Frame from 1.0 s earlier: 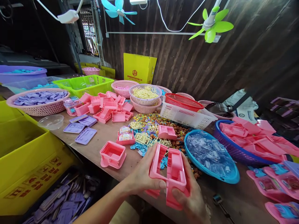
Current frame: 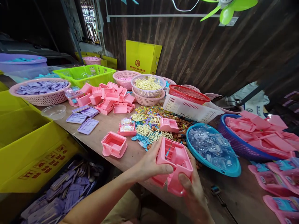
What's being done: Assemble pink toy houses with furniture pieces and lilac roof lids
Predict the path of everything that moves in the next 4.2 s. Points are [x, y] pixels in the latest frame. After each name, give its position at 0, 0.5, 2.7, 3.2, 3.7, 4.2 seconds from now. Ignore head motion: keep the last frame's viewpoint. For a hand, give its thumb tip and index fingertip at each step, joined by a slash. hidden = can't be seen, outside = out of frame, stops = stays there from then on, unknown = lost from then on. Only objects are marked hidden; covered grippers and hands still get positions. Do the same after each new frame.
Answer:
pink toy house body: [174, 165] [175, 165] [173, 169] [169, 175] [165, 185] [167, 169]
left hand: [176, 171]/[172, 140] [180, 165]/[175, 145] [161, 190]/[157, 143] [159, 191]/[163, 151] [155, 191]/[159, 157] [160, 179]/[160, 151]
right hand: [180, 170]/[184, 146] [181, 167]/[184, 146] [181, 181]/[188, 147] [167, 169]/[163, 147] [156, 156]/[151, 151] [179, 180]/[179, 156]

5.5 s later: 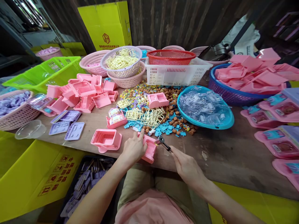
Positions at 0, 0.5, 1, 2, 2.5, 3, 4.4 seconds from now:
pink toy house body: [148, 149] [148, 150] [143, 154] [141, 150] [144, 148] [149, 146] [128, 139]
small black-handled hammer: [180, 159] [181, 168] [187, 164] [169, 153] [221, 153] [235, 169] [235, 169]
left hand: [144, 142]/[142, 130] [145, 142]/[143, 130] [144, 152]/[156, 136] [140, 158]/[143, 131] [138, 162]/[134, 135] [144, 146]/[136, 137] [104, 94]/[106, 92]
right hand: [174, 154]/[166, 147] [173, 162]/[164, 154] [180, 156]/[173, 149] [161, 152]/[153, 145] [211, 149]/[210, 144] [186, 160]/[195, 141] unknown

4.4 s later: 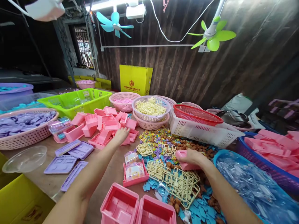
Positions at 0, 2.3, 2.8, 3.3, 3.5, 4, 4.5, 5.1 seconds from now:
pink toy house half: [122, 138] hidden hidden outside outside outside outside outside

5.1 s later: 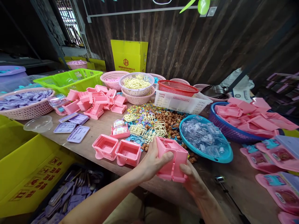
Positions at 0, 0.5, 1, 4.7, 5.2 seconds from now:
pink toy house half with recessed panels: [179, 161] [180, 161] [184, 159] [174, 196] [169, 202]
pink toy house half: [164, 157] [165, 157] [170, 155] [168, 168] [161, 176]
left hand: [173, 151]/[167, 143] [174, 152]/[170, 143] [178, 148]/[166, 131] [164, 207]/[166, 153] [154, 208]/[165, 161]
right hand: [179, 163]/[168, 146] [180, 163]/[170, 145] [184, 159]/[175, 140] [165, 163]/[161, 154] [158, 162]/[155, 158]

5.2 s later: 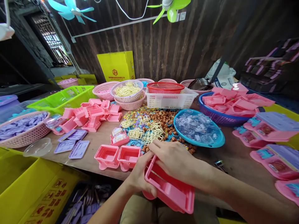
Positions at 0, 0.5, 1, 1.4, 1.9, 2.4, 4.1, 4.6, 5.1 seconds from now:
small black-handled hammer: [223, 169] [223, 169] [223, 169] [223, 169] [223, 169] [223, 169] [223, 169] [224, 175] [188, 167]
pink toy house half with recessed panels: [169, 190] [167, 177] [167, 172] [168, 171] [163, 175] [160, 178] [163, 169] [160, 162] [160, 162]
pink toy house half: [160, 169] [170, 160] hidden hidden hidden hidden hidden hidden hidden
left hand: [155, 196]/[162, 156] [165, 158]/[164, 159] [169, 155]/[161, 163] [164, 159]/[162, 158] [153, 164]/[155, 163] [146, 166]/[148, 165] [167, 180]/[166, 173] [170, 181]/[164, 160] [171, 181]/[164, 163]
right hand: [156, 158]/[153, 155] [176, 172]/[173, 158] [176, 165]/[171, 170] [180, 165]/[173, 164] [185, 167]/[181, 167] [153, 154]/[151, 154] [219, 177]/[218, 172] [226, 179]/[225, 180] [188, 172]/[190, 180]

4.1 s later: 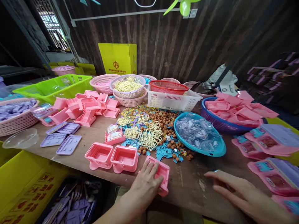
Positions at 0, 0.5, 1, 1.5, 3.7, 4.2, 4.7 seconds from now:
small black-handled hammer: [231, 189] [233, 198] [198, 191] [197, 189] hidden [204, 200] [199, 191]
pink toy house half with recessed panels: [159, 174] [156, 166] [156, 167] [156, 165] [156, 182] [157, 175] [156, 174]
left hand: [162, 187]/[162, 179] [166, 188]/[160, 164] [167, 189]/[160, 168] [166, 190]/[160, 169] [170, 187]/[171, 171] [159, 189]/[162, 152] [160, 190]/[157, 163]
right hand: [218, 189]/[216, 182] [224, 191]/[222, 192] [187, 182]/[187, 190] [185, 181]/[185, 189] unknown

